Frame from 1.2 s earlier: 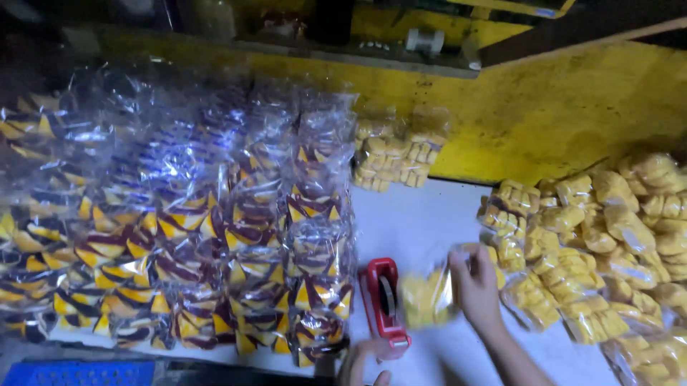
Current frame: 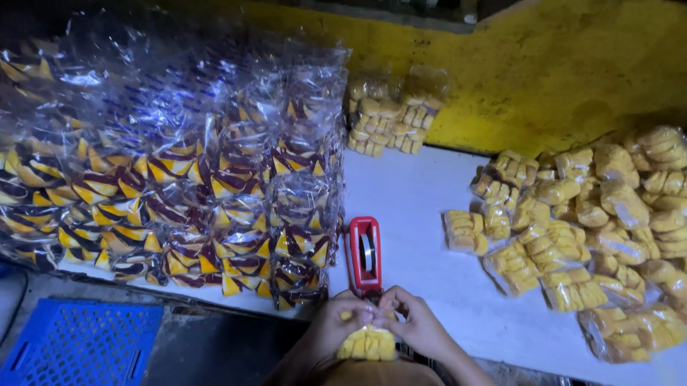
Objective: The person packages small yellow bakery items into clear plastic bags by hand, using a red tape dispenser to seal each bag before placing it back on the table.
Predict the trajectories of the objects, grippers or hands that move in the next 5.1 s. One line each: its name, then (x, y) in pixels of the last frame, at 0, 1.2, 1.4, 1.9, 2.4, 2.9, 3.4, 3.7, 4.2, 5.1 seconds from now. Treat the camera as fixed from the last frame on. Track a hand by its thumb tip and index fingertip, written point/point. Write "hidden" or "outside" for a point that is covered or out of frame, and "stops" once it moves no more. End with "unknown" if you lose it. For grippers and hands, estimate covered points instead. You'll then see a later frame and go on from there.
clear bag of yellow pastries: (366, 340) (370, 324) (384, 312) (473, 271) (567, 228) stops
clear bag of yellow pastries: (419, 113) (419, 113) (419, 113) (417, 95) (367, 242) (365, 346) (347, 352) (354, 353) (356, 340) (360, 324)
left hand: (372, 316)/(376, 309) (365, 299)/(366, 277) (372, 295)/(376, 288) unknown
right hand: (376, 312)/(380, 308) (381, 311)/(376, 296) (380, 321)/(385, 295) (390, 108)/(402, 107) (390, 200)/(397, 216) (378, 326)/(376, 325) (360, 324)/(370, 320) (364, 332)/(366, 341) (373, 292)/(374, 298) (381, 306)/(389, 308)

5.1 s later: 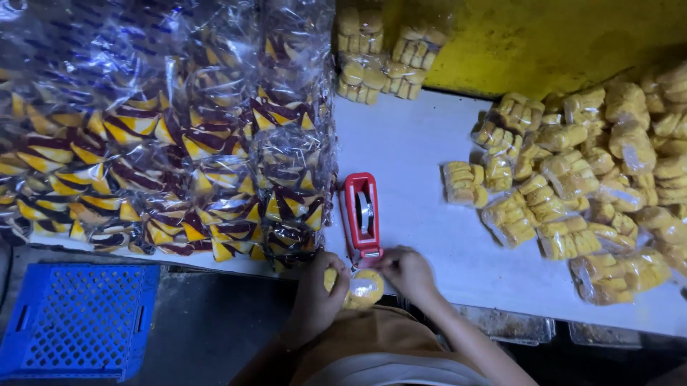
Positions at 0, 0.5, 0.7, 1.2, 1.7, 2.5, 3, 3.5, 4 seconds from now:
clear bag of yellow pastries: (357, 287) (390, 263) (401, 281) (443, 184) (478, 102) stops
clear bag of yellow pastries: (416, 47) (416, 47) (416, 47) (410, 42) (382, 243) (346, 314) (351, 311) (344, 299) (357, 284)
left hand: (345, 270)/(340, 274) (394, 281)/(394, 277) (381, 252)/(378, 247) (334, 251)/(340, 251) (368, 251)/(363, 227) (359, 297)/(363, 290) (357, 295)/(355, 282) (345, 275)/(334, 278) (357, 257)/(349, 265)
right hand: (377, 262)/(385, 263) (404, 253)/(405, 239) (398, 281)/(402, 256) (440, 21)/(447, 34) (406, 180)/(412, 199) (371, 273)/(362, 271) (363, 295)/(360, 290) (363, 248)/(365, 244) (373, 264)/(374, 255)

